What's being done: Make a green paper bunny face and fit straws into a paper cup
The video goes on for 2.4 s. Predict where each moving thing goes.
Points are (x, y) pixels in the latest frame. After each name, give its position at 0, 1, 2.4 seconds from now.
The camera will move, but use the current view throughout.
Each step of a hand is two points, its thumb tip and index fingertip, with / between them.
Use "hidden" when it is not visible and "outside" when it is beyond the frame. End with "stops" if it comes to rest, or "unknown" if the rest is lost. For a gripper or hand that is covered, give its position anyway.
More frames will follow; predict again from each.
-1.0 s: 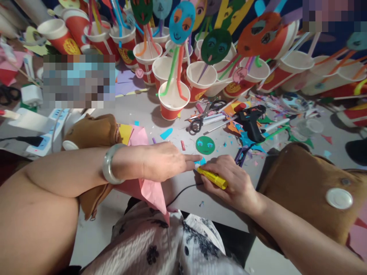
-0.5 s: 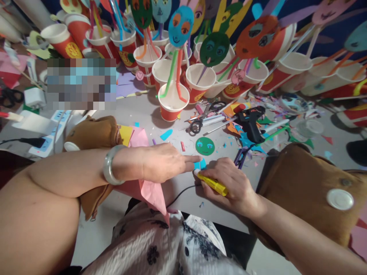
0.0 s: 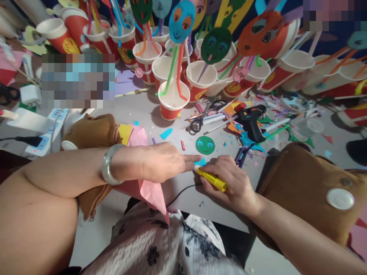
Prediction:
yellow glue pen: (211, 179) (223, 174) (214, 175)
right hand: (202, 177)/(200, 171) (213, 173)/(213, 167) (207, 172)/(208, 171)

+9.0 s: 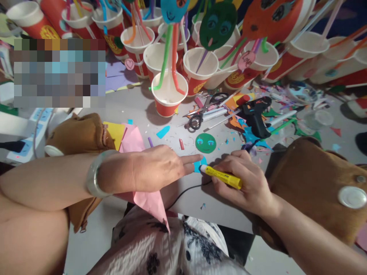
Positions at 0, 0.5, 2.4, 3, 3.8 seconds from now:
right hand: (213, 173)/(218, 174) (214, 178)/(217, 178) (208, 176)/(209, 177) (209, 177)/(213, 178) (208, 176)/(213, 177)

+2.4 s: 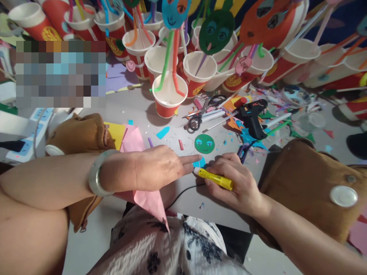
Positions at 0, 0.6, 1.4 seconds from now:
left hand: (166, 166)/(197, 162) (169, 167)/(194, 167) (169, 169)/(192, 169)

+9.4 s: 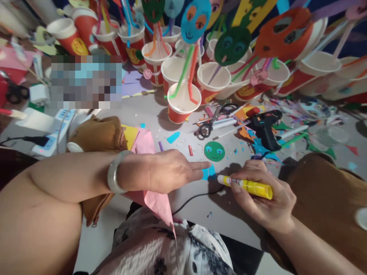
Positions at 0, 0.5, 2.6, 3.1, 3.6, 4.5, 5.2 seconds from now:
yellow glue pen: (245, 186) (247, 188) (222, 183) (224, 184) (223, 183) (222, 187) (233, 189)
right hand: (230, 179)/(232, 178) (231, 178)/(230, 176) (210, 179)/(214, 177) (212, 181)/(217, 179) (214, 180)/(220, 180) (210, 183)/(215, 181) (216, 182)/(223, 183)

